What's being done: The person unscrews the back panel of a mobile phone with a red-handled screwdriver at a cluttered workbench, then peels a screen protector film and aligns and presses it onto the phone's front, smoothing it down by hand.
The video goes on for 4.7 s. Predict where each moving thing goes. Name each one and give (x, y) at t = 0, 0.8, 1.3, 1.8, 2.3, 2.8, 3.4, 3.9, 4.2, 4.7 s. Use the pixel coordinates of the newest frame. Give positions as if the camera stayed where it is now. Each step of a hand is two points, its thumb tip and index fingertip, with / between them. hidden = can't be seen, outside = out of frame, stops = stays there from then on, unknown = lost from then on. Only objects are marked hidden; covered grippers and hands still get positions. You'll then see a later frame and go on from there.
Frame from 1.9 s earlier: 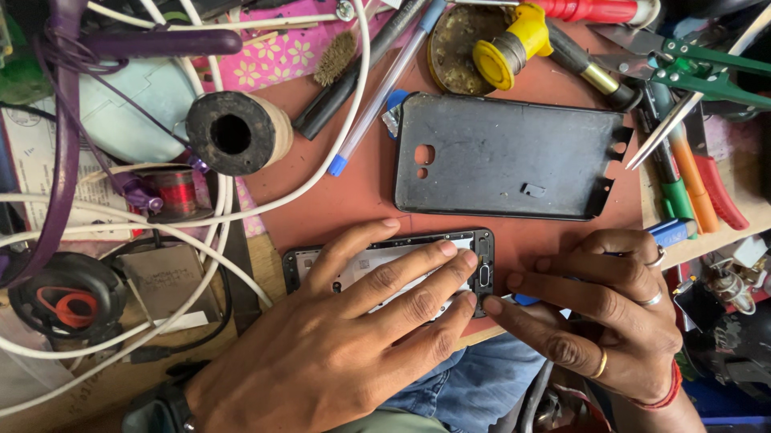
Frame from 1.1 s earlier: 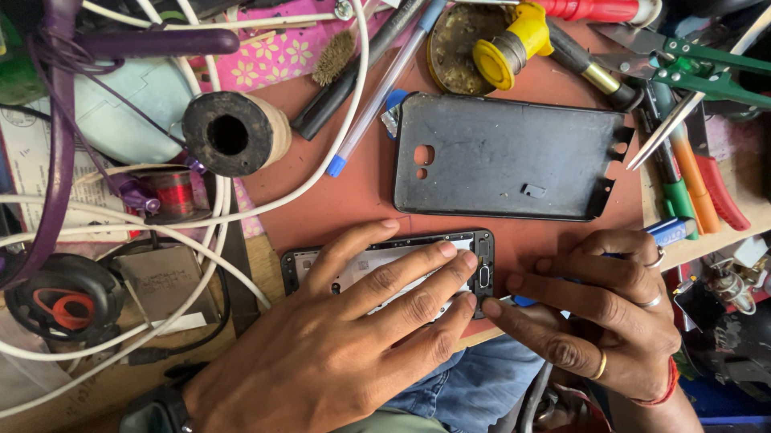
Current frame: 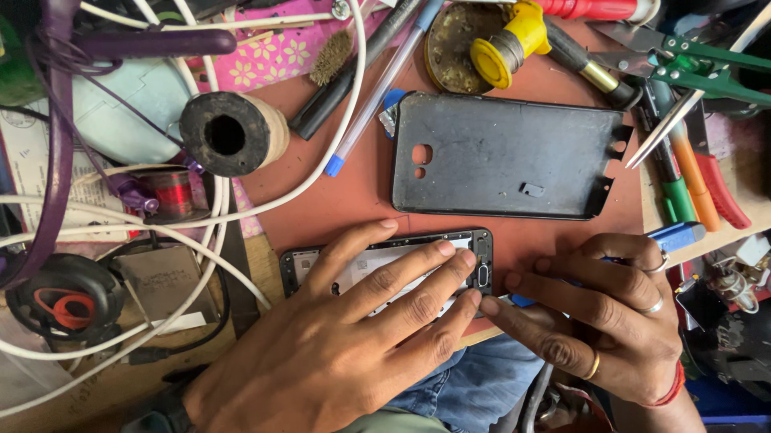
opened phone body: (385, 277) (392, 282) (396, 305) (383, 297) (358, 341) (339, 361) outside outside outside outside
blue utility knife: (608, 261) (626, 278) (643, 304) (664, 313) hidden hidden (726, 282) outside stops
small dark metal bracket: (531, 189) (531, 189) (531, 189) (531, 189) (531, 189) (531, 189) (531, 189) (531, 189) (531, 189) (512, 227)
left hand: (427, 369)/(466, 305) (450, 367)/(489, 308) (443, 396)/(494, 339) (427, 395)/(476, 332) (391, 412)/(399, 326) (323, 416)/(328, 301) outside outside unknown
right hand: (488, 316)/(495, 309) (519, 338)/(523, 310) (536, 364)/(535, 330) (543, 342)/(556, 322) (736, 272)/(768, 265) (767, 218)/outside (623, 303)/(664, 311) outside outside outside

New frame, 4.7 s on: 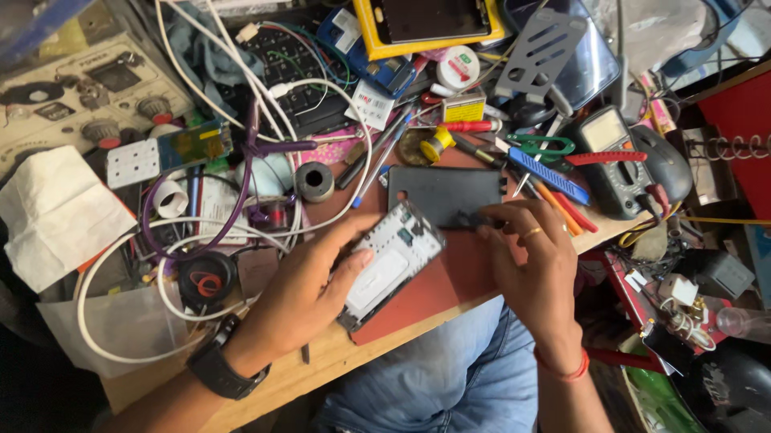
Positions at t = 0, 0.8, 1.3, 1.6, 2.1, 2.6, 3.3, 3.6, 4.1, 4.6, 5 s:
opened phone body: (388, 266) (398, 273) (386, 272) (386, 264) (382, 259) (399, 289) (426, 287) (415, 278) (356, 276) stops
black Rockstar phone screen: (434, 17) (434, 17) (401, 4) (394, 8) (405, 23) (636, 256) (561, 259) (532, 242) (439, 261) (404, 259) (409, 278)
small dark metal bracket: (467, 220) (468, 234) (469, 245) stops
left hand: (368, 256)/(376, 220) (386, 261)/(403, 231) (358, 266)/(372, 230) (355, 267)/(361, 234) (353, 269)/(334, 197) (387, 306)/(347, 245) (413, 341)/(368, 254) (387, 313)/(364, 232) (375, 320)/(374, 206) (355, 297)/(360, 214) (361, 301)/(368, 220)
right hand: (485, 232)/(488, 215) (478, 243)/(477, 233) (428, 71)/outside (412, 46)/outside (404, 70)/outside (620, 323)/(721, 188) (558, 336)/(632, 207) (509, 294)/(580, 181) (393, 293)/(455, 196) (403, 272)/(447, 193) (413, 289)/(410, 259)

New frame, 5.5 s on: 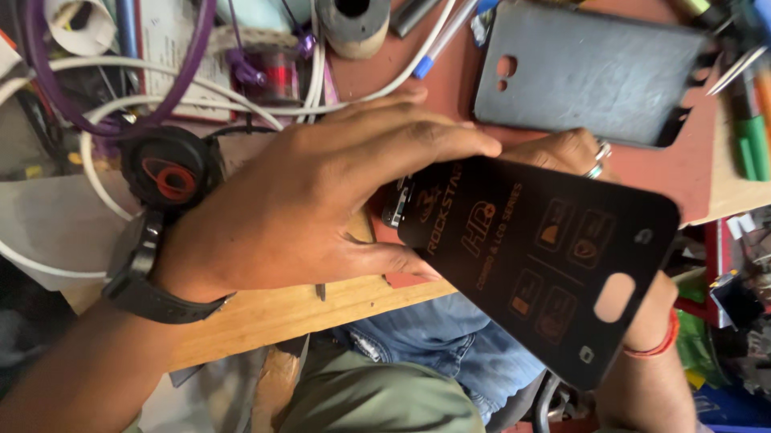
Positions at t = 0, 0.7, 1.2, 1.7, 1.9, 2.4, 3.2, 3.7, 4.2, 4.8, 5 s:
black Rockstar phone screen: (530, 253) (534, 255) (543, 242) (544, 240) (539, 244) (534, 248) (543, 264) (539, 268) (517, 273) (499, 278) (509, 279)
left hand: (428, 285)/(488, 143) (441, 268)/(476, 162) (468, 255)/(487, 145) (479, 248)/(502, 136) (478, 251)/(501, 138) (484, 250)/(504, 140) (466, 278)/(510, 163) (465, 271)/(516, 162) (464, 270)/(509, 166) (471, 270)/(517, 171) (476, 280)/(533, 180)
right hand: (488, 239)/(490, 180) (482, 235)/(482, 184) (492, 226)/(491, 175) (499, 219)/(498, 169) (499, 215)/(499, 167) (500, 216)/(502, 169) (513, 283)/(522, 224) (505, 271)/(501, 201) (512, 273)/(505, 235) (513, 283)/(520, 267) (541, 278)/(524, 250)

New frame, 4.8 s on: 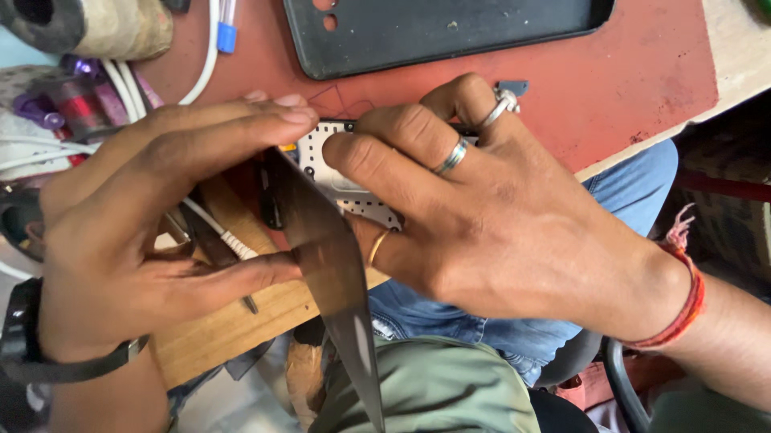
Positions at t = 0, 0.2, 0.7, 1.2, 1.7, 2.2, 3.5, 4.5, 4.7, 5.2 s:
opened phone body: (343, 178) (343, 178) (343, 178) (397, 158) (386, 172) (357, 131) (306, 149) (353, 120) (359, 116) (358, 102)
black Rockstar phone screen: (328, 265) (330, 267) (337, 268) (382, 242) (355, 200) (332, 170) (271, 149) (347, 109) (353, 105) (354, 90)
left hand: (313, 256)/(282, 116) (315, 269)/(286, 125) (296, 277)/(276, 134) (305, 278)/(287, 128) (291, 265)/(256, 98) (264, 248)/(188, 46) (182, 234)/(113, 99) (329, 197)/(347, 87) (339, 193)/(360, 87) (354, 175)/(396, 68)
right hand: (386, 257)/(393, 235) (424, 242)/(385, 213) (406, 242)/(396, 216) (561, 220)/(583, 135) (461, 275)/(543, 117) (455, 245)/(502, 95) (419, 226)/(430, 64) (471, 192)/(485, 28) (478, 187)/(502, 9) (486, 151)/(489, 90)

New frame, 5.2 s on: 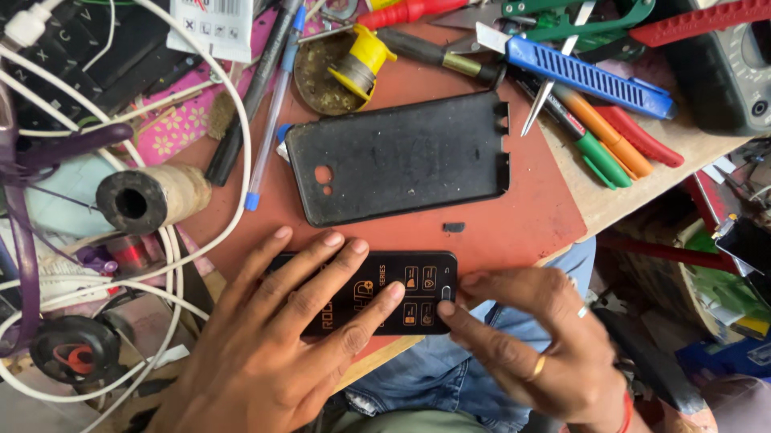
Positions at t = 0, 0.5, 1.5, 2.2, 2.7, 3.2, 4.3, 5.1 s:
opened phone body: (364, 292) (367, 278) (367, 272) (361, 271) (361, 271) (369, 274) (333, 265) (284, 278)
black Rockstar phone screen: (364, 292) (367, 278) (367, 272) (361, 271) (361, 271) (369, 274) (333, 265) (284, 278)
left hand: (366, 351)/(394, 289) (392, 333)/(418, 267) (393, 335)/(427, 267) (378, 330)/(416, 269) (383, 337)/(421, 274) (395, 342)/(433, 275) (295, 363)/(313, 295) (236, 382)/(243, 314)
right hand: (454, 322)/(452, 300) (457, 311)/(454, 287) (449, 302)/(471, 288) (444, 307)/(453, 292) (450, 304)/(468, 294) (448, 319)/(465, 299) (388, 311)/(389, 249) (326, 312)/(311, 255)

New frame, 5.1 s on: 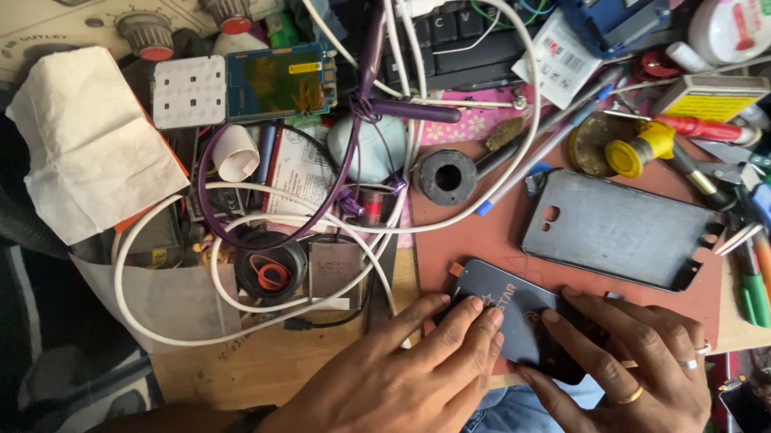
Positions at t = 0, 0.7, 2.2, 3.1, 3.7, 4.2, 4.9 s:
opened phone body: (520, 322) (538, 427) outside outside outside outside outside
black Rockstar phone screen: (520, 322) (538, 427) outside outside outside outside outside
left hand: (466, 395)/(479, 338) outside/(509, 386) outside outside outside/(577, 430) outside/(590, 404) outside/(591, 403)
right hand: (524, 360)/(553, 314) outside/(583, 379) outside outside outside outside outside

